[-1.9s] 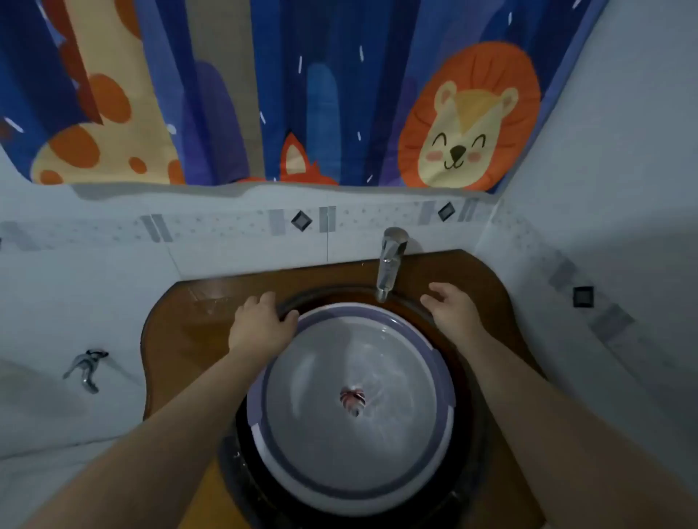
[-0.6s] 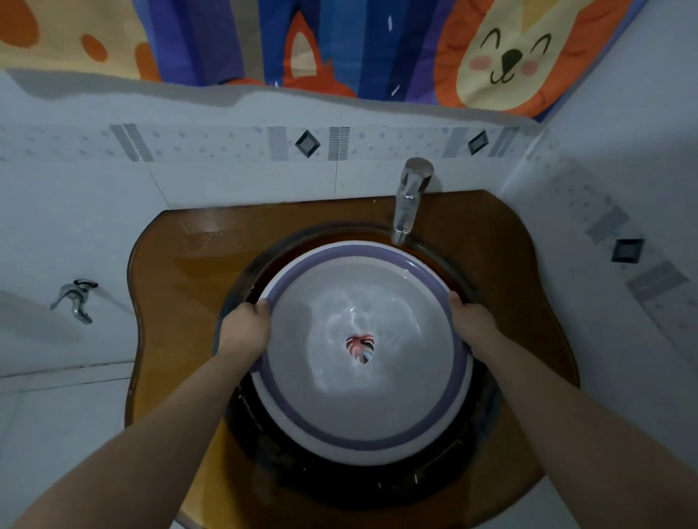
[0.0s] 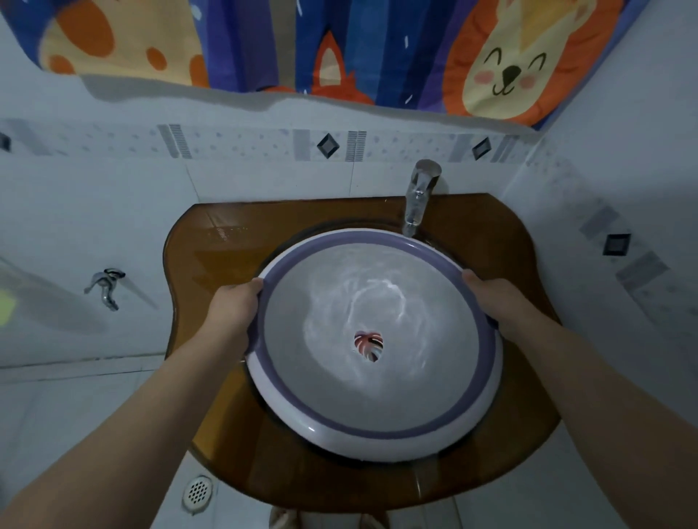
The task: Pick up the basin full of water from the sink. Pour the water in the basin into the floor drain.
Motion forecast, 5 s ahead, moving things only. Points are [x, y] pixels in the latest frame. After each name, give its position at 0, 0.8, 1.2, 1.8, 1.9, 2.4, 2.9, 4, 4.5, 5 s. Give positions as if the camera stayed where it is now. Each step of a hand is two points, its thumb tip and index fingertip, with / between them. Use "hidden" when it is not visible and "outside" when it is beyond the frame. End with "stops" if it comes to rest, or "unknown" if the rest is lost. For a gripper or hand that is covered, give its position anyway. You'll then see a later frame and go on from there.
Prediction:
white plastic basin with purple rim: [371, 345] [248, 355] [109, 382] outside outside outside [23, 438] [149, 438] [166, 438] [167, 441]
left hand: [258, 279]/[269, 296] [76, 310]/[94, 332] outside outside outside outside outside [83, 452]/[91, 460] [101, 450]/[110, 457] [105, 454]/[115, 460]
right hand: [463, 269]/[472, 291] [350, 227]/[364, 257] [196, 223]/[230, 249] [10, 288]/[73, 311] outside/[61, 313] [19, 327]/[53, 341] [107, 346]/[118, 356] [191, 378]/[199, 387] [209, 381]/[213, 393] [210, 385]/[213, 397]

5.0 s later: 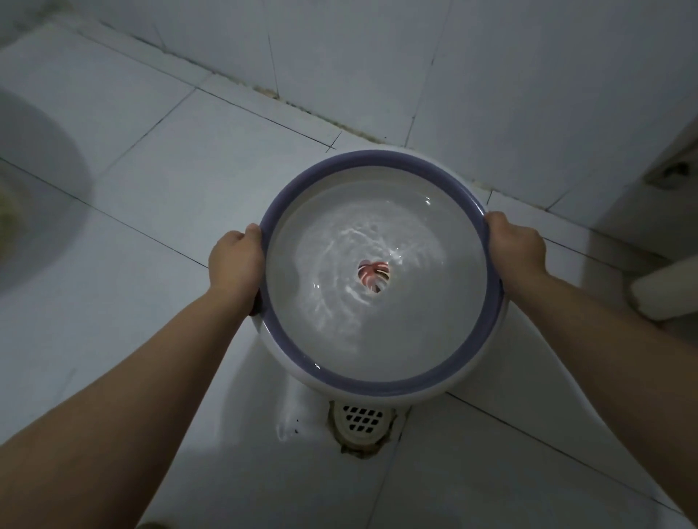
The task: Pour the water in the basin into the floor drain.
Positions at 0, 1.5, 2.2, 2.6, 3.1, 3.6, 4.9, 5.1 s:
left hand: [247, 226]/[257, 252] [245, 224]/[250, 250] [233, 218]/[250, 252] [234, 223]/[246, 255] [231, 227]/[247, 257] [231, 228]/[249, 256] [226, 230]/[248, 259] [226, 231]/[246, 258]

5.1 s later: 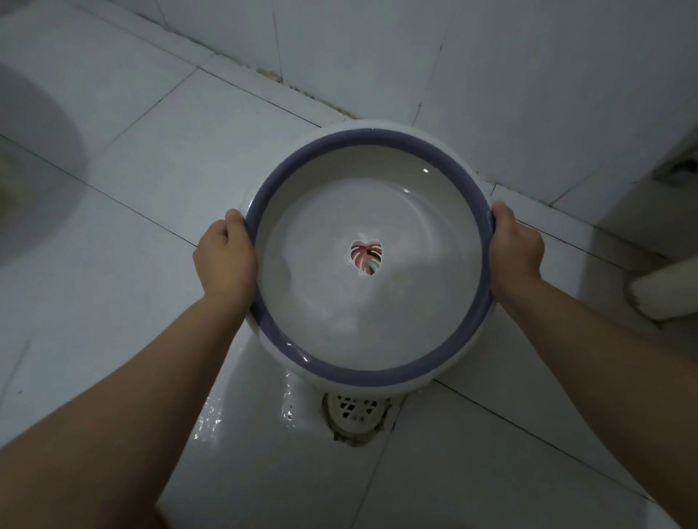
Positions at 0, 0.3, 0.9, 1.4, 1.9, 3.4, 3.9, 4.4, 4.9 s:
right hand: [492, 206]/[490, 239] [494, 206]/[493, 239] [494, 206]/[494, 241] [494, 206]/[490, 238] [494, 204]/[489, 238] [496, 190]/[487, 227] [506, 199]/[491, 235] [507, 200]/[496, 239] [510, 204]/[497, 243]

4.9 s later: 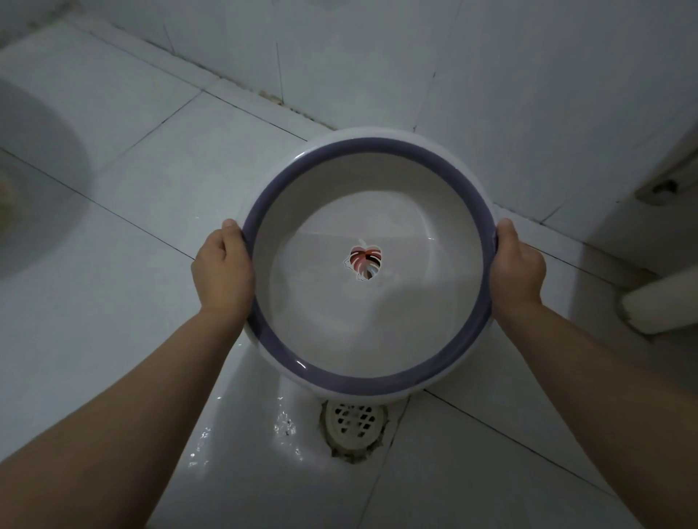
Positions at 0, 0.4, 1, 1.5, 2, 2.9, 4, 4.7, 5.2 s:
left hand: [220, 222]/[246, 252] [219, 224]/[243, 253] [220, 228]/[243, 255] [216, 230]/[239, 261] [219, 233]/[237, 264] [220, 251]/[233, 269] [227, 262]/[228, 275] [220, 263]/[219, 275] [221, 254]/[232, 263]
right hand: [502, 221]/[491, 258] [502, 221]/[488, 257] [503, 224]/[492, 261] [502, 222]/[490, 259] [507, 229]/[497, 266] [511, 237]/[495, 263] [513, 245]/[499, 263] [509, 244]/[498, 272] [520, 246]/[508, 281]

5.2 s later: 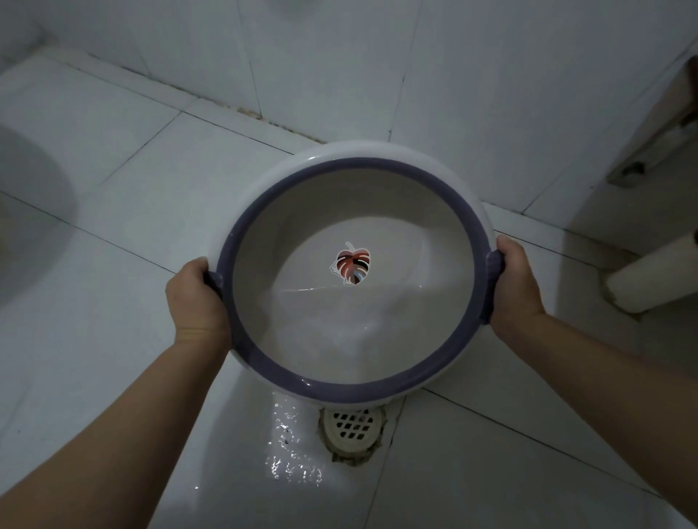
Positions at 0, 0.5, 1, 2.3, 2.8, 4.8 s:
white plastic basin with purple rim: [353, 270] [355, 270] [355, 271] [356, 276] [358, 279] [357, 287]
left hand: [205, 269]/[217, 277] [204, 264]/[220, 269] [199, 278]/[217, 293] [197, 283]/[210, 308] [186, 294]/[193, 314] [182, 297]/[202, 294]
right hand: [497, 237]/[487, 272] [502, 246]/[488, 277] [496, 265]/[498, 289] [499, 276]/[488, 281] [511, 285]/[506, 294] [520, 292]/[500, 315]

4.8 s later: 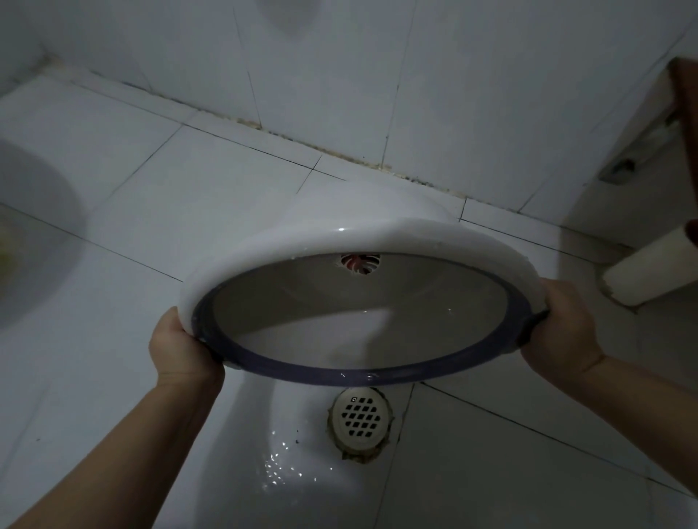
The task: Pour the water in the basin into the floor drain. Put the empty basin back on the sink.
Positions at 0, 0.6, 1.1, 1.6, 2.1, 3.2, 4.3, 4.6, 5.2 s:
white plastic basin with purple rim: [361, 289] [345, 266] [340, 275] [312, 243] outside hidden hidden hidden hidden
left hand: [194, 304]/[215, 300] [181, 264]/[193, 290] [201, 235]/[216, 243] [173, 191]/[190, 206] outside unknown
right hand: [516, 289]/[497, 312] [492, 259]/[499, 270] [456, 221]/[445, 226] [427, 178]/[418, 189] outside unknown

